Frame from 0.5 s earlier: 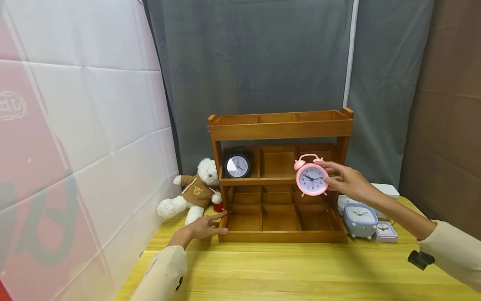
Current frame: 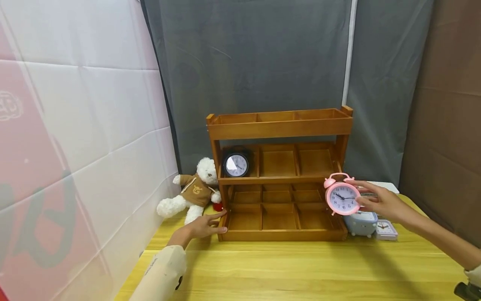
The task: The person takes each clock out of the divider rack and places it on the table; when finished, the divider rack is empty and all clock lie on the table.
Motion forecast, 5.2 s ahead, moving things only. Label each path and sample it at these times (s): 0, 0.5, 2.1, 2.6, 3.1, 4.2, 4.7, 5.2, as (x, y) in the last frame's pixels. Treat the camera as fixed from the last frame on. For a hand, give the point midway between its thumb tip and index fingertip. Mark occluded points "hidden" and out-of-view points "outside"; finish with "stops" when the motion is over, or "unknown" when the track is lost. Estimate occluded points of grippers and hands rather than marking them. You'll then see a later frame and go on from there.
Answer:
pink twin-bell alarm clock: (343, 197) (369, 224) hidden hidden (403, 260) stops
right hand: (338, 191) (359, 217) unknown

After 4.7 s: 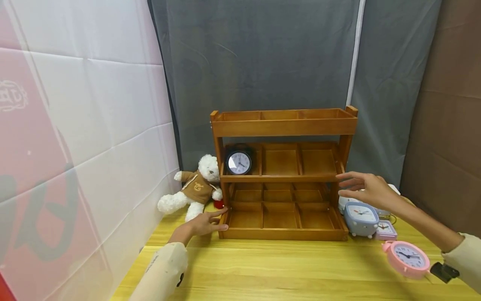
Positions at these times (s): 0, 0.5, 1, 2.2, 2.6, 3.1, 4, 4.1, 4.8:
black twin-bell alarm clock: (239, 162) (239, 162) (239, 162) (238, 162) (238, 160) (247, 161) (278, 183) (282, 188) (315, 209)
right hand: (326, 185) (295, 175) (267, 165) (233, 156) (233, 153) (244, 155) (276, 175) (280, 178) (312, 199)

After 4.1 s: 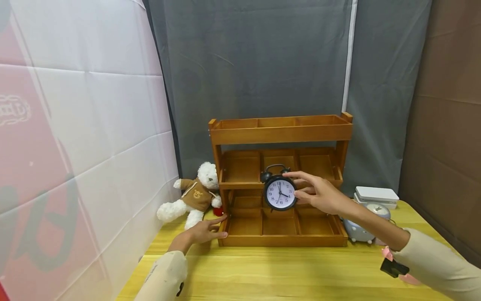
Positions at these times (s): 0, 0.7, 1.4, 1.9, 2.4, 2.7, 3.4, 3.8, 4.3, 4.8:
black twin-bell alarm clock: (280, 193) (314, 214) (338, 233) (351, 250) (358, 261) (359, 263) (360, 268) (362, 265) (368, 261) (368, 259)
right hand: (278, 184) (310, 204) (334, 224) (345, 241) (352, 253) unknown

